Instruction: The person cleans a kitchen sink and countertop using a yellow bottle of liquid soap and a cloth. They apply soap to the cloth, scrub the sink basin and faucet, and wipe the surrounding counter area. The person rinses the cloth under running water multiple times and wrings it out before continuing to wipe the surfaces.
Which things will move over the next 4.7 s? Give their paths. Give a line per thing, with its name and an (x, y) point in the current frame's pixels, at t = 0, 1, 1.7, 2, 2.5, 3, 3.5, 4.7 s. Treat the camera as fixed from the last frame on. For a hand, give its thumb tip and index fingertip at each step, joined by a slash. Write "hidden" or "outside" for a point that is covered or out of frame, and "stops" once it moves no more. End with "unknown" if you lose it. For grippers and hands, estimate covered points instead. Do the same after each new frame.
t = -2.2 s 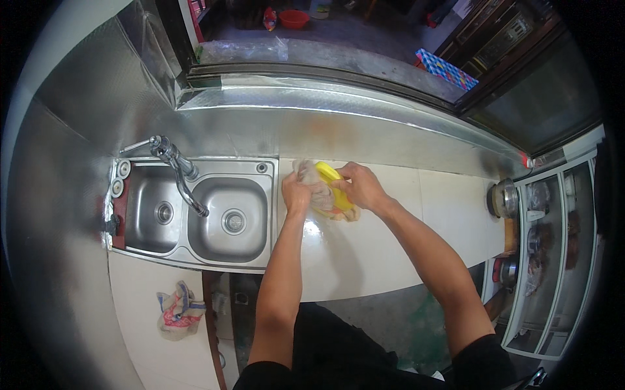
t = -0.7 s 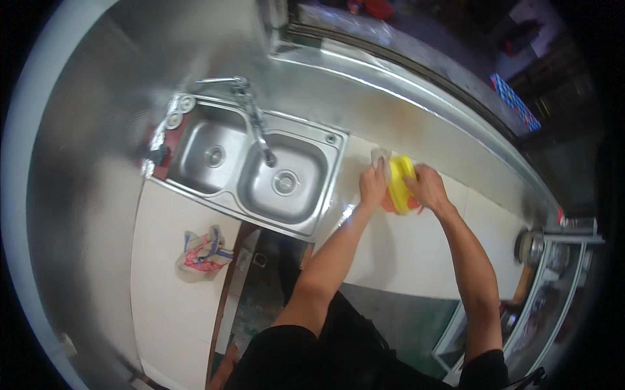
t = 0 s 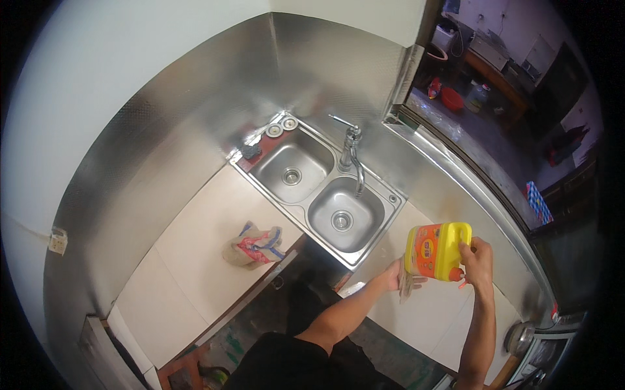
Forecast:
yellow dish soap bottle: (436, 252) (234, 163) (240, 140) (239, 139) (239, 139) (239, 141) (233, 139) (234, 139)
beige cloth with red stripes: (406, 281) hidden (340, 253) (328, 251) (354, 267) (282, 187) (255, 134) (238, 148)
left hand: (411, 254)/(424, 264) (357, 238)/(363, 242) (339, 232)/(345, 245) (331, 226)/(339, 234) (364, 256)/(364, 259) (239, 120)/(233, 115) (239, 123)/(233, 125) (239, 123)/(233, 124)
right hand: (461, 247)/(462, 249) (229, 147)/(236, 154) (237, 122)/(244, 130) (273, 173)/(276, 174) (366, 257)/(364, 251) (283, 187)/(285, 179) (245, 137)/(254, 133) (231, 147)/(238, 145)

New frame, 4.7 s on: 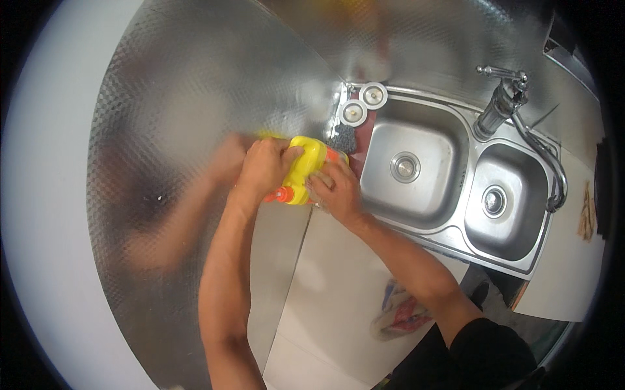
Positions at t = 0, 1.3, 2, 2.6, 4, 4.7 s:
beige cloth with red stripes: (320, 185) (325, 159) (339, 154) (480, 201) (562, 309) (574, 302)
left hand: (296, 150)/(287, 154) (297, 148)/(287, 159) (293, 152)/(282, 160) (294, 145)/(278, 144) (560, 311)/(557, 306) (574, 290)/(576, 285)
right hand: (309, 190)/(317, 181) (306, 164)/(318, 156) (323, 155)/(324, 144) (504, 188)/(488, 179) unknown

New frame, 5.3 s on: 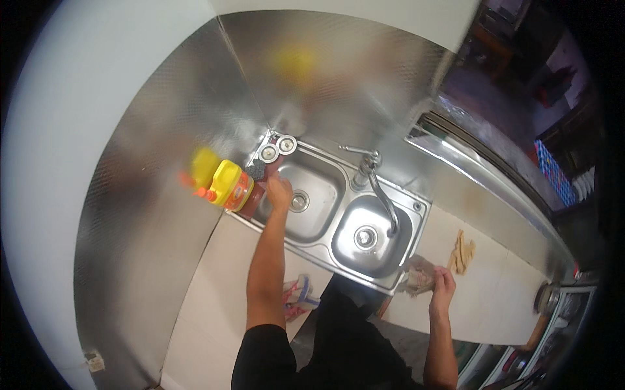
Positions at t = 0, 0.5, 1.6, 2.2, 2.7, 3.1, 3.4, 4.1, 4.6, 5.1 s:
beige cloth with red stripes: (418, 276) (412, 275) (398, 275) (395, 275) (394, 280) (399, 273) (392, 278) (398, 281) stops
round metal sink strainer: (286, 144) (286, 144) (308, 186) (299, 203) (300, 203) (311, 199) stops
round metal sink strainer: (269, 153) (273, 150) (303, 198) (298, 222) (296, 220) (321, 220) (336, 227) (362, 238) stops
left hand: (286, 179)/(281, 176) (271, 149)/(269, 151) (310, 206)/(306, 197) (300, 221)/(298, 211) (300, 218)/(296, 205) (322, 227)/(319, 212) (363, 251)/(363, 246) (358, 247)/(363, 239) (353, 252)/(364, 239) (348, 264)/(364, 241)
right hand: (438, 274)/(434, 272) (430, 270)/(426, 272) (416, 268)/(412, 273) (412, 268)/(407, 272) (411, 275)/(406, 277) (415, 277)/(411, 276) (409, 276)/(404, 275) (412, 281)/(406, 280) stops

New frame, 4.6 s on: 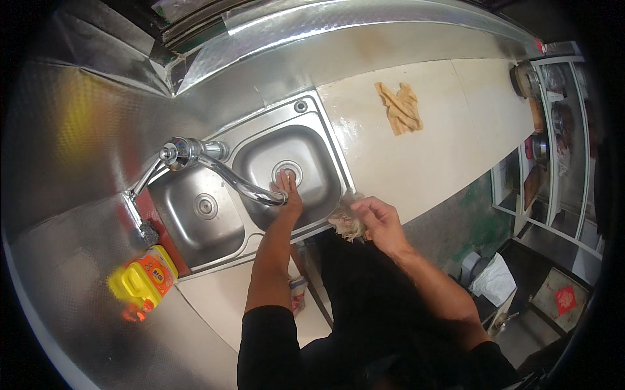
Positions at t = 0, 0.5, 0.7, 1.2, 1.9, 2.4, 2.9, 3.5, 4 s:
beige cloth with red stripes: (348, 220) (346, 221) (340, 218) (297, 191) (282, 191) (307, 192) (300, 199) (349, 201) (468, 188)
left hand: (292, 193)/(289, 172) (299, 207)/(290, 176) (300, 206)/(292, 177) (146, 193)/(127, 179) (234, 198)/(235, 188) (297, 192)/(300, 195) (292, 196)/(297, 196) (305, 195)/(298, 194) (462, 202)/(455, 198)
right hand: (360, 206)/(352, 209) (359, 208)/(352, 211) (354, 206)/(346, 207) (307, 179)/(303, 174) (291, 178)/(294, 173) (305, 186)/(302, 174) (302, 196)/(304, 189) (364, 189)/(355, 180) (471, 209)/(462, 203)

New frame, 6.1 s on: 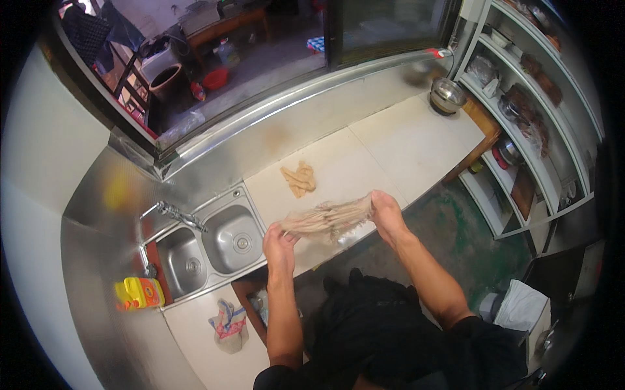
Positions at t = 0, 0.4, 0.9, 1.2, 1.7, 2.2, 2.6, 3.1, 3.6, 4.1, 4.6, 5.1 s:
beige cloth with red stripes: (328, 219) (329, 228) (379, 217) (441, 174) (456, 145) (441, 142) (440, 144) (443, 143) (454, 145) (416, 121) (411, 115) (412, 122)
left hand: (279, 226)/(287, 221) (272, 223)/(275, 219) (342, 207)/(344, 201) (412, 147)/(410, 147) (433, 147)/(434, 145) (433, 158)/(427, 147) (405, 190)/(395, 179) (406, 202)/(395, 188) (378, 230)/(362, 220) (372, 218)/(356, 210) (370, 212)/(354, 205) (368, 207)/(353, 202)
right hand: (374, 194)/(366, 199) (380, 190)/(375, 192) (414, 219)/(413, 211) (466, 175)/(465, 176) (473, 163)/(474, 163) (440, 136)/(453, 137) (443, 143)/(446, 136) (442, 141)/(447, 135) (447, 146)/(452, 137) (415, 121)/(421, 114) (407, 119)/(414, 112) (410, 120)/(413, 113)

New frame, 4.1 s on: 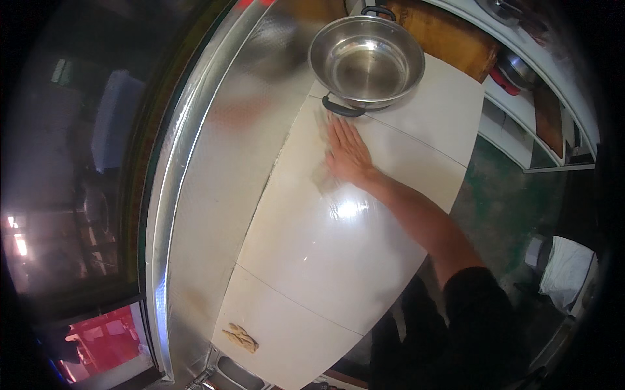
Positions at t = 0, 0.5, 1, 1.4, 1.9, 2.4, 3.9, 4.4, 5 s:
beige cloth with red stripes: (329, 159) (314, 149) (322, 167) (319, 161) (323, 167) (319, 100) (315, 319) (369, 250) (317, 359)
tan yellow rag: (241, 338) (241, 338) (241, 338) (241, 338) (241, 338) (241, 338) (241, 338) (239, 339) (242, 384)
left hand: (321, 366)/(302, 361) (316, 361)/(298, 356) (312, 358)/(296, 353) (310, 356)/(295, 352) (309, 357)/(295, 353) (310, 356)/(298, 353) outside (259, 343)/(241, 342) outside/(239, 387)
right hand: (327, 161)/(331, 131) (310, 164)/(317, 135) (317, 167)/(314, 145) (318, 165)/(314, 148) (319, 172)/(316, 151) (318, 94)/(324, 77) (320, 317)/(306, 307) (374, 251)/(367, 236) (318, 370)/(309, 357)

